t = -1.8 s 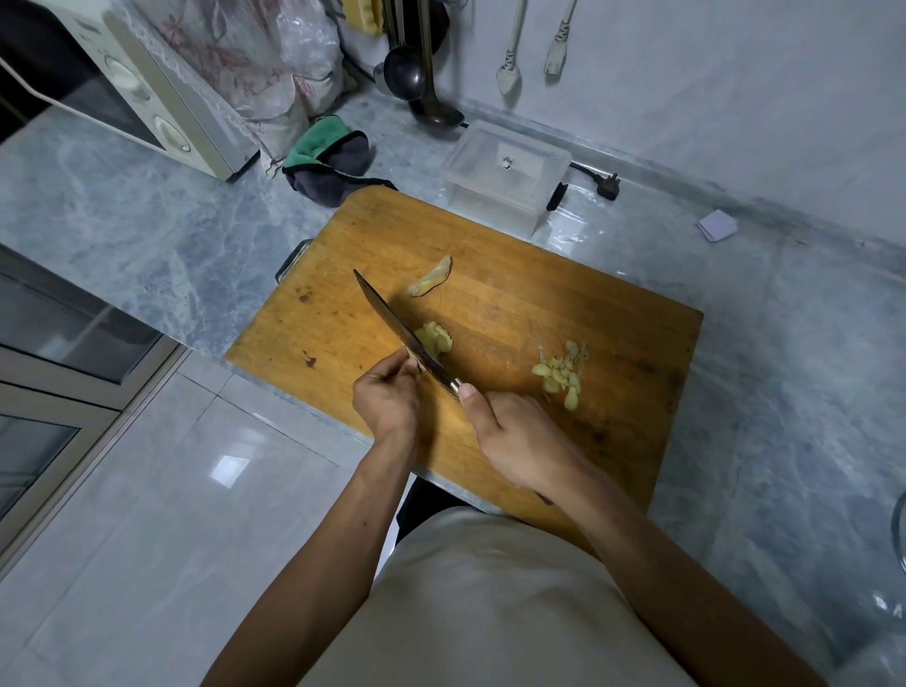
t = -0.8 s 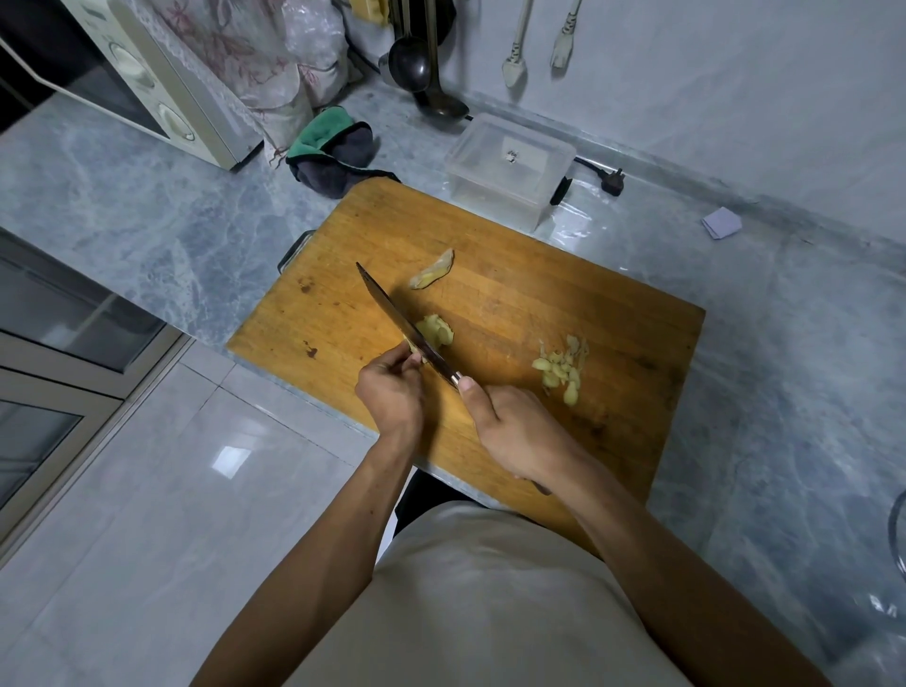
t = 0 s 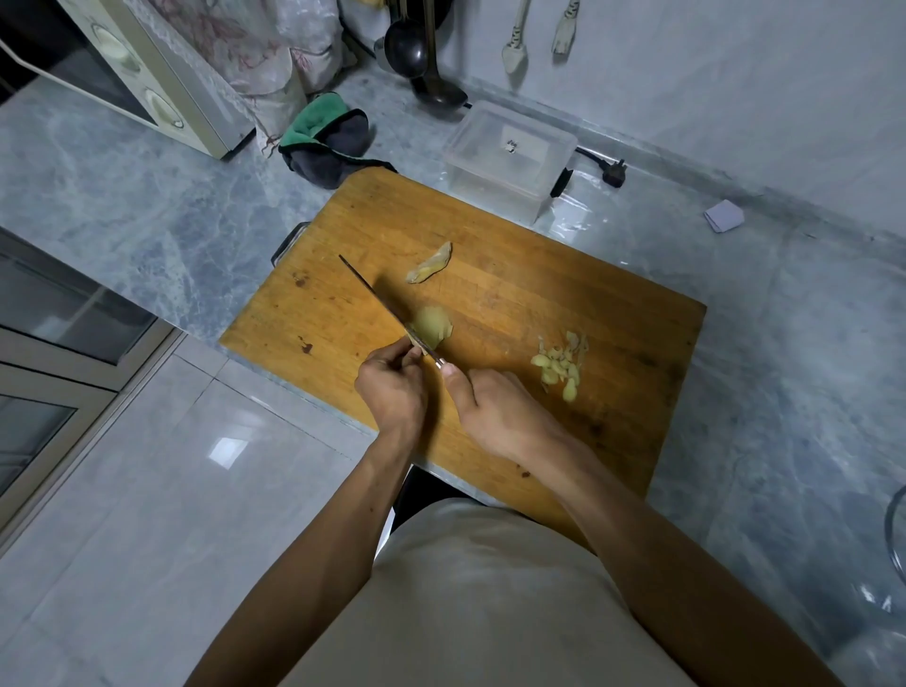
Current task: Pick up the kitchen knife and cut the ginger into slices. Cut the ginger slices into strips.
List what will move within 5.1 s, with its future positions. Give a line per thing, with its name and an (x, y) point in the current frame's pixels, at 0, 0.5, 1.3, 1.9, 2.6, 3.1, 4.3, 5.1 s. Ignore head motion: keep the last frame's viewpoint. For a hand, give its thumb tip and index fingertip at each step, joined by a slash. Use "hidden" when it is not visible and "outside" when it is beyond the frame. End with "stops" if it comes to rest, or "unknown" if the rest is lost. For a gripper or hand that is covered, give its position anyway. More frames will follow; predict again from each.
cleaver-style kitchen knife: (401, 322) (397, 319) (385, 297) (415, 391) (459, 335) (482, 302) (512, 267) (533, 279)
bunch of yellow ginger slices: (430, 326) (430, 326) (430, 326) (435, 345) (405, 296) (413, 319) stops
left hand: (410, 358)/(413, 342) (409, 355)/(413, 341) (373, 347)/(379, 341) (460, 363)/(449, 328) (399, 305)/(413, 289) (385, 313)/(389, 297) (433, 324)/(439, 319) (451, 338)/(471, 319)
right hand: (445, 362)/(465, 414) (440, 355)/(462, 409) (443, 347)/(474, 379) (449, 422)/(482, 379) (473, 376)/(514, 351) (506, 347)/(542, 330) (522, 329)/(546, 365) (551, 340)/(569, 378)

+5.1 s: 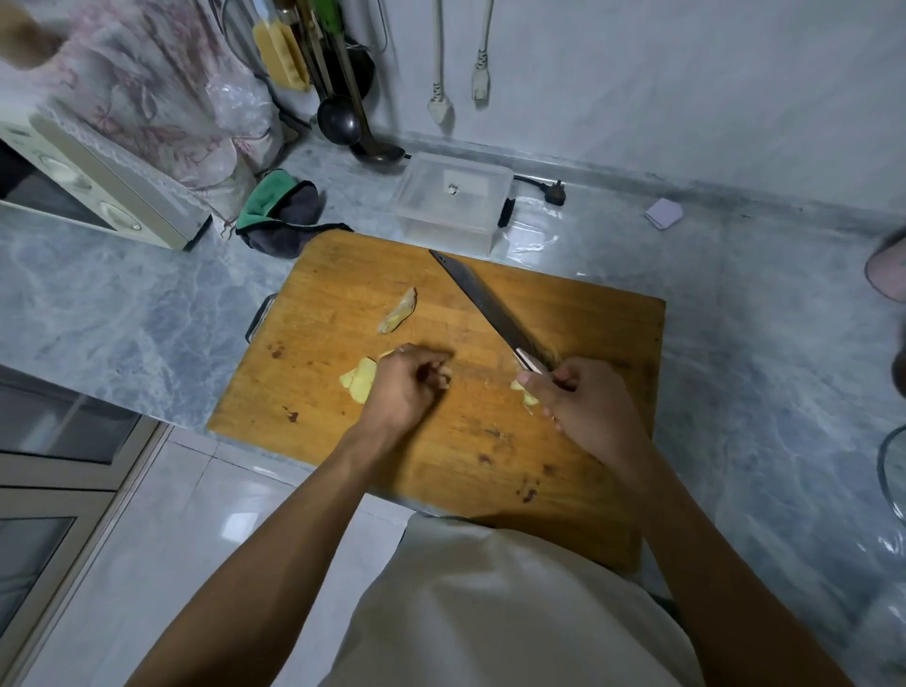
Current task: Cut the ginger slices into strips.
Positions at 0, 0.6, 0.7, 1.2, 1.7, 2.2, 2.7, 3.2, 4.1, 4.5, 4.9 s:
cleaver-style kitchen knife: (493, 313) (537, 299) (543, 295) (525, 296) (466, 305) (457, 310) (450, 312) (445, 309) (434, 303) (424, 297) (422, 303)
bunch of yellow ginger slices: (361, 378) (361, 378) (361, 378) (361, 378) (399, 366) (378, 371) (384, 368) (373, 377) (310, 334) (313, 348) (313, 348)
left hand: (430, 380)/(446, 358) (444, 375)/(449, 362) (478, 376)/(478, 367) (458, 383)/(472, 365) (396, 365)/(401, 351) (357, 356)/(361, 353) (374, 364)/(370, 345) (353, 357)/(356, 356) (341, 372)/(365, 339) (367, 340)/(376, 330) (384, 322)/(384, 313)
right hand: (520, 367)/(546, 399) (564, 359)/(584, 392) (571, 357)/(589, 390) (559, 357)/(578, 394) (510, 353)/(527, 398) (496, 364)/(513, 407) (490, 366)/(513, 411) (485, 363)/(504, 407) (479, 360)/(495, 409) (458, 346)/(470, 405) (451, 346)/(462, 408)

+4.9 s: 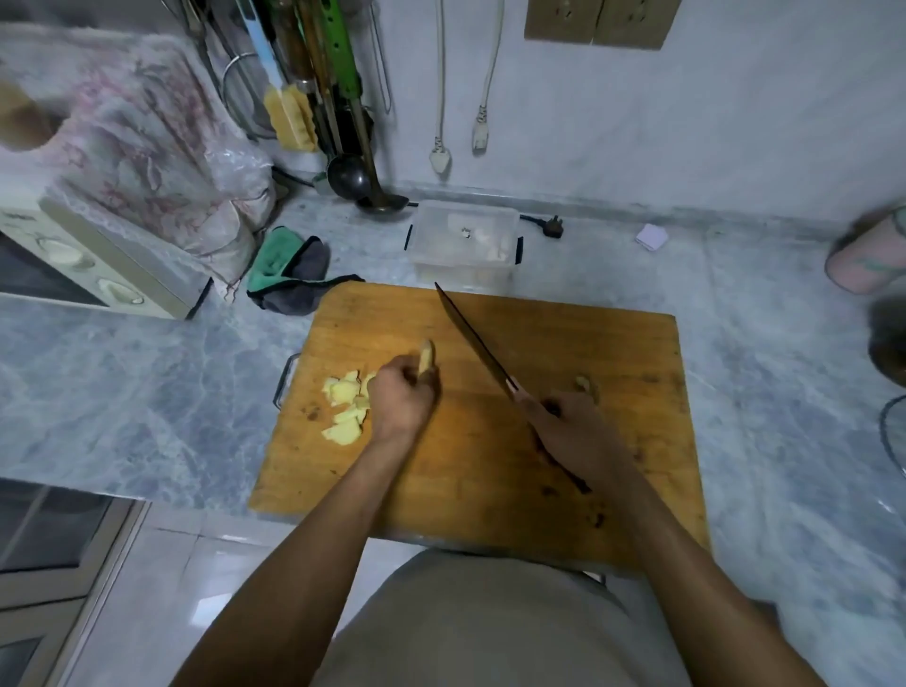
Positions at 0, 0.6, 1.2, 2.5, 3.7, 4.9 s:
cleaver-style kitchen knife: (480, 347) (475, 375) (486, 393) (509, 397) (514, 393) (490, 407)
long ginger piece: (426, 361) (454, 403) (466, 406) (465, 403) (458, 407) (450, 413)
left hand: (427, 368)/(423, 359) (471, 409)/(464, 420) (474, 420)/(452, 392) (466, 412)/(452, 396) (480, 399)/(449, 396) (458, 429)/(438, 409)
right hand: (518, 385)/(534, 444) (526, 405)/(540, 451) (538, 413)/(554, 457) (558, 411)/(575, 462) (561, 408)/(575, 464) (541, 424)/(557, 477)

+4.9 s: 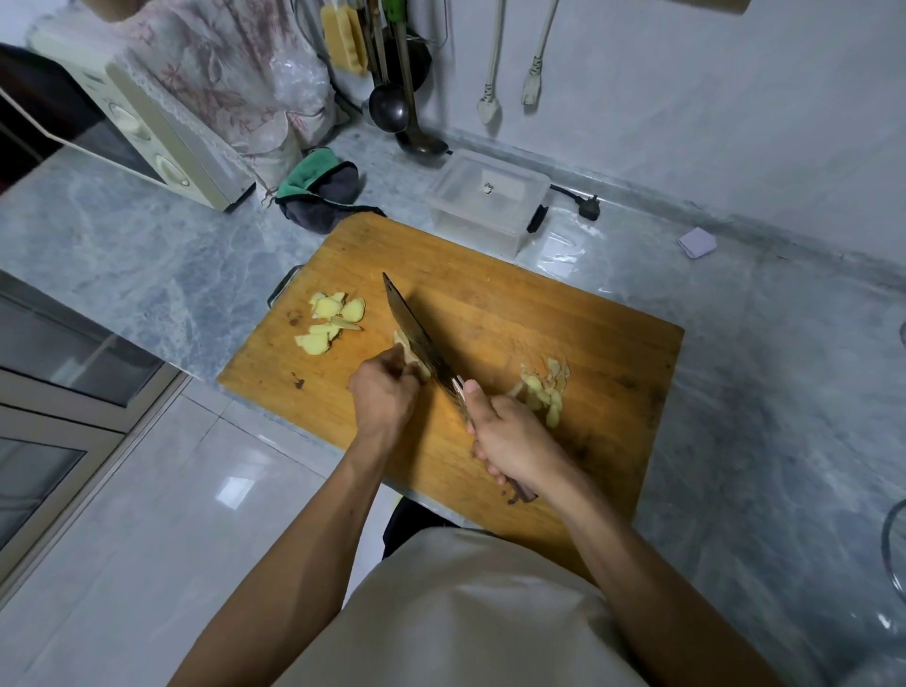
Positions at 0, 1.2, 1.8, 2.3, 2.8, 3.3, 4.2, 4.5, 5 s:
cleaver-style kitchen knife: (425, 347) (419, 348) (405, 343) (400, 338) (401, 329) (411, 330) (402, 337) stops
left hand: (408, 369)/(399, 347) (406, 374)/(399, 345) (417, 376)/(409, 360) (412, 381)/(419, 368) (416, 372)/(416, 359) (407, 374)/(411, 352) (414, 371)/(422, 360) (417, 363)/(422, 379) (417, 365)/(420, 381)
right hand: (469, 378)/(470, 435) (464, 384)/(471, 443) (449, 386)/(466, 448) (442, 379)/(457, 438) (436, 369)/(452, 430) (453, 365)/(458, 419) (444, 378)/(462, 446) (438, 381)/(447, 441) (433, 384)/(438, 439)

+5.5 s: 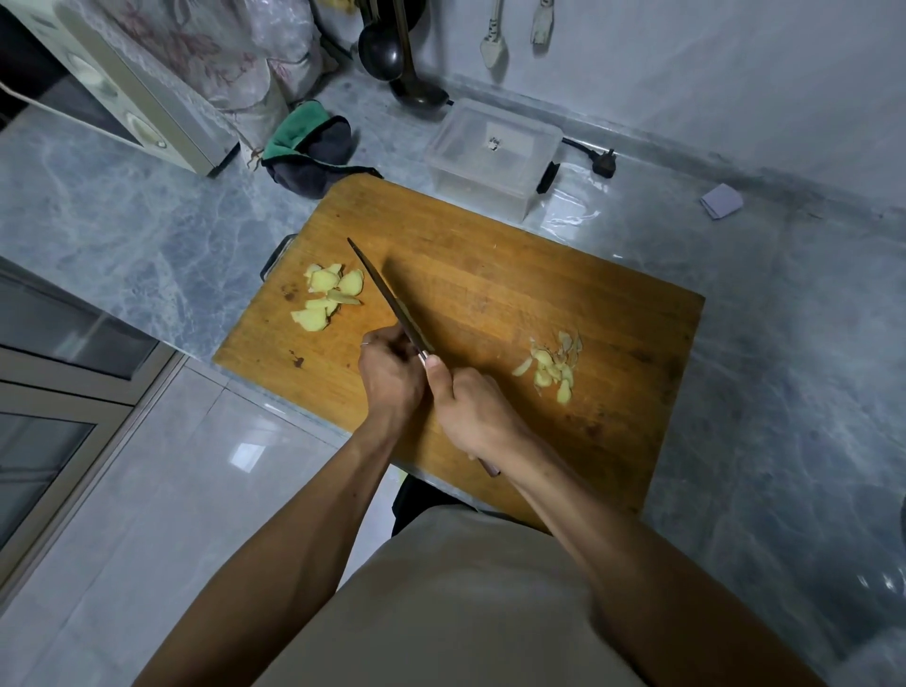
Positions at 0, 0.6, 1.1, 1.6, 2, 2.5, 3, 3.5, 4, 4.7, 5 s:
cleaver-style kitchen knife: (395, 306) (415, 310) (408, 322) (405, 319) (392, 314) (396, 311) (395, 313) (393, 309) (390, 310) (390, 302) (403, 307)
left hand: (417, 342)/(425, 355) (404, 351)/(397, 321) (407, 348)/(398, 324) (405, 353)/(397, 321) (406, 355)/(411, 330) (408, 353)/(414, 331) (410, 351)/(422, 336) (407, 350)/(418, 337) (408, 348)/(420, 340) (407, 350)/(413, 329) (402, 351)/(399, 324)
right hand: (433, 351)/(444, 415) (458, 345)/(464, 409) (463, 363)/(468, 428) (455, 365)/(461, 430) (441, 358)/(455, 429) (442, 357)/(455, 424) (438, 358)/(455, 425) (436, 357)/(448, 422) (429, 359)/(444, 420) (431, 337)/(444, 404) (451, 346)/(460, 411)

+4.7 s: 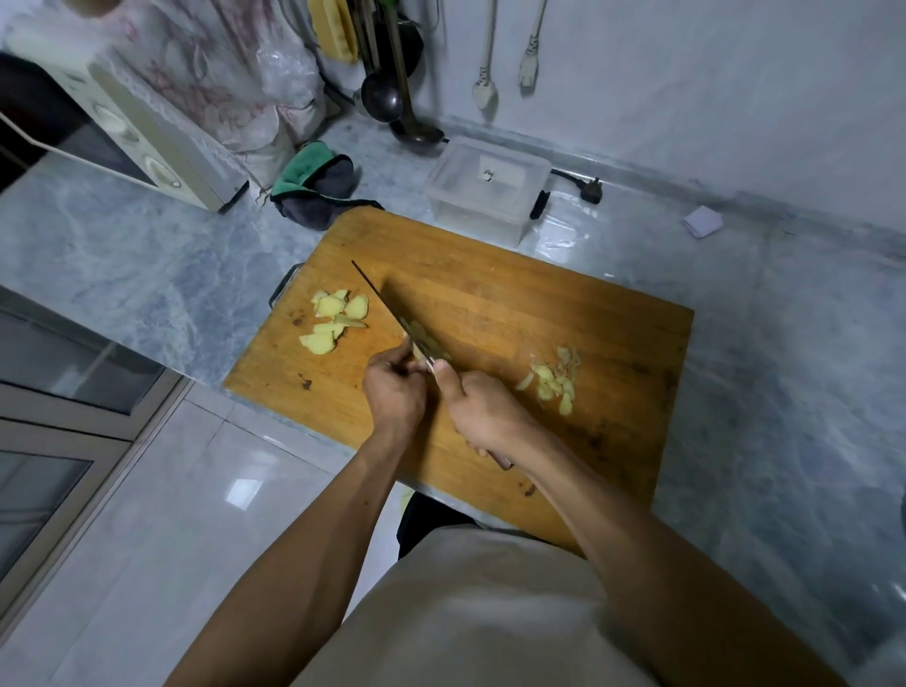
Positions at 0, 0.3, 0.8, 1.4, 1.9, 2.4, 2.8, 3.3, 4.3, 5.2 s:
cleaver-style kitchen knife: (398, 320) (410, 324) (412, 333) (412, 328) (413, 329) (410, 326) (442, 324) (450, 318) (446, 266) (433, 262)
left hand: (412, 369)/(417, 349) (408, 370)/(404, 345) (416, 367)/(408, 349) (413, 373)/(411, 347) (414, 370)/(411, 347) (412, 372)/(413, 347) (426, 356)/(418, 344) (406, 357)/(392, 347) (423, 372)/(427, 335) (398, 345)/(398, 354)
right hand: (437, 352)/(452, 417) (457, 360)/(467, 423) (457, 367)/(467, 430) (458, 366)/(468, 427) (458, 365)/(468, 427) (452, 370)/(468, 441) (480, 357)/(480, 413) (492, 351)/(493, 409) (430, 366)/(462, 356) (442, 360)/(455, 348)

